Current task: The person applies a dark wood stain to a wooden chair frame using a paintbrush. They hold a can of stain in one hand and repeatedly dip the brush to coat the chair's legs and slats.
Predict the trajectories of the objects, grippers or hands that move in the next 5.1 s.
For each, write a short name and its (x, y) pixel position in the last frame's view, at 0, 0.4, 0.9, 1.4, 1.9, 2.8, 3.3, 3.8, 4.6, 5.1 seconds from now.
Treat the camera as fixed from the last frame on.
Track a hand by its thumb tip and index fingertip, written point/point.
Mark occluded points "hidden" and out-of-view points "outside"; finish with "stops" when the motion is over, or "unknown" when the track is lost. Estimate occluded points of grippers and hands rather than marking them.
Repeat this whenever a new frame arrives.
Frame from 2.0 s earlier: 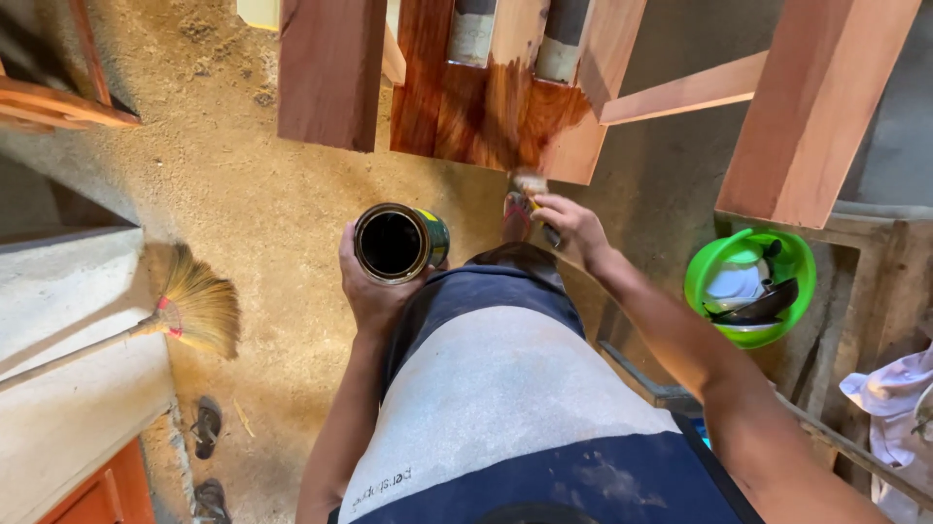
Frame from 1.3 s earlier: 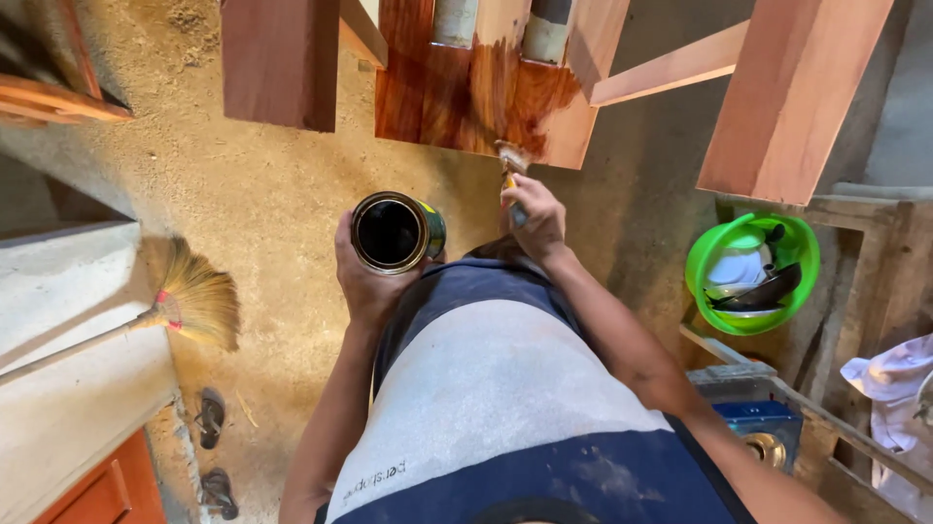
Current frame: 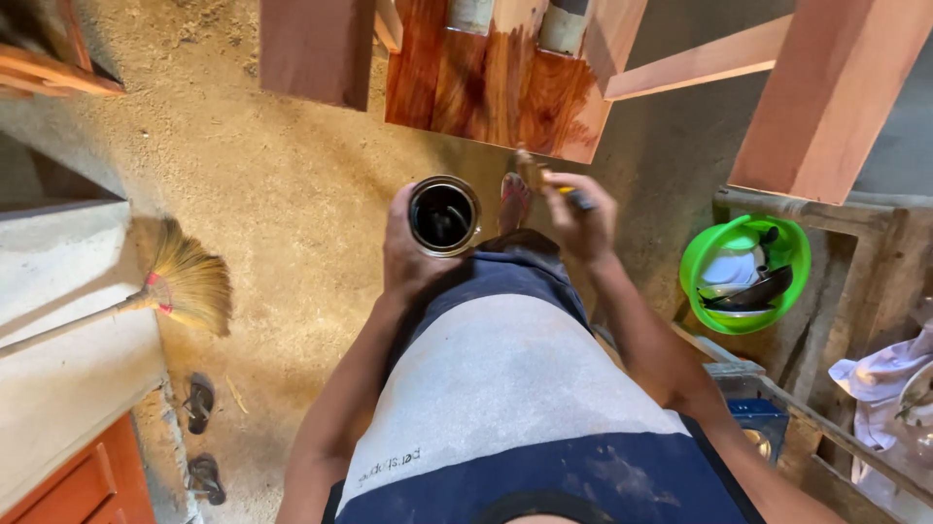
green and yellow can of wood stain: (443, 215) (525, 222) (561, 216) (587, 211) (605, 210) (583, 178) (483, 187) (462, 203) (450, 202) (443, 208)
yellow-handled paintbrush: (553, 186) (567, 210) (598, 220) (638, 214) (662, 214) (666, 192) (640, 136) (620, 128) (591, 169) (570, 169)
left hand: (470, 252)/(412, 184) (529, 260)/(510, 184) (562, 256)/(551, 173) (587, 248)/(580, 170) (600, 250)/(603, 167) (589, 217)/(566, 139) (512, 222)/(444, 157) (492, 236)/(418, 180) (482, 234)/(406, 178) (478, 236)/(399, 180)
right hand: (547, 188)/(549, 182) (558, 217)/(566, 201) (581, 226)/(587, 215) (627, 214)/(631, 208) (654, 211)/(658, 204) (736, 221)/(750, 204) (650, 147)/(654, 131) (624, 138)/(613, 138) (587, 182)/(582, 176) (572, 178)/(567, 171)

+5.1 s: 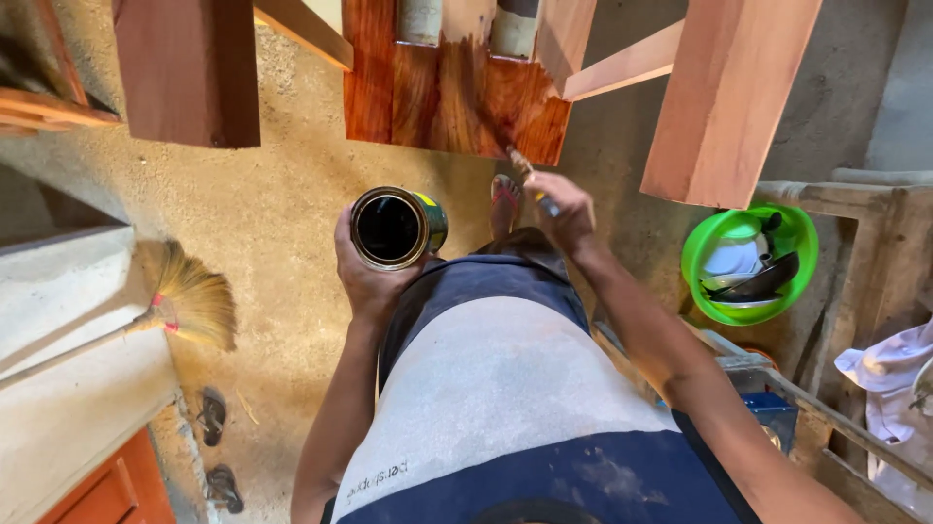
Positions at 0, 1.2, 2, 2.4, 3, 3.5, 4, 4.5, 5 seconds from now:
green and yellow can of wood stain: (395, 227) (457, 219) (605, 269) (694, 247) (880, 122) (886, 32) (802, 17) (608, 229) (558, 267)
yellow-handled paintbrush: (531, 178) hidden (674, 248) (704, 241) outside outside outside outside outside
left hand: (434, 253)/(348, 203) (487, 251)/(409, 202) (620, 305)/(582, 236) (711, 279)/(685, 208) (890, 167)/(847, 89) (922, 65)/outside (832, 62)/(749, 0) (656, 210)/(571, 235) (582, 257)/(538, 322)
right hand: (534, 186)/(527, 180) (581, 198)/(584, 184) (667, 255)/(671, 235) (698, 253)/(696, 236) outside outside outside outside outside

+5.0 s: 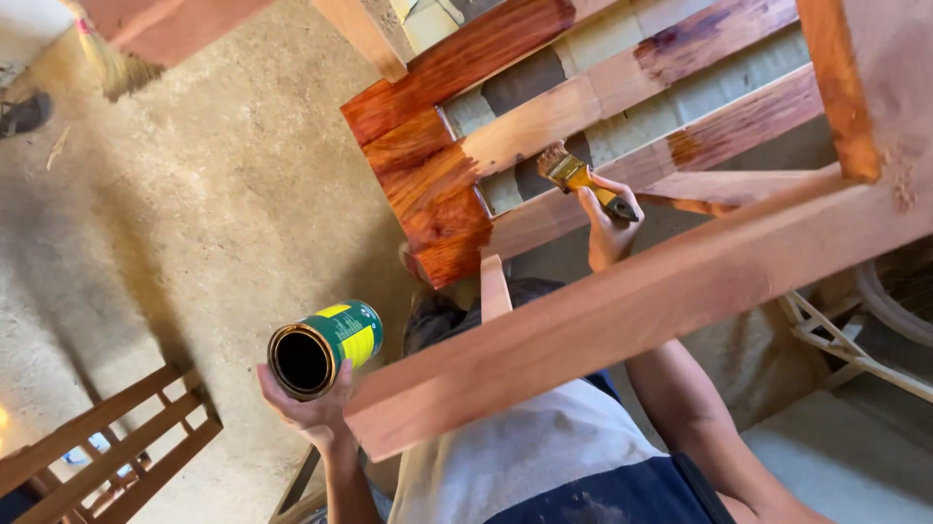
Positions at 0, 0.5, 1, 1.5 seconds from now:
green and yellow can of wood stain: (325, 348) (314, 310) stops
yellow-handled paintbrush: (582, 182) (614, 155) (571, 170) (629, 125)
left hand: (347, 361)/(262, 366) (336, 327)/(248, 324) stops
right hand: (584, 186)/(594, 180) (607, 158)/(613, 158) (581, 169)/(589, 165) (612, 130)/(618, 126)

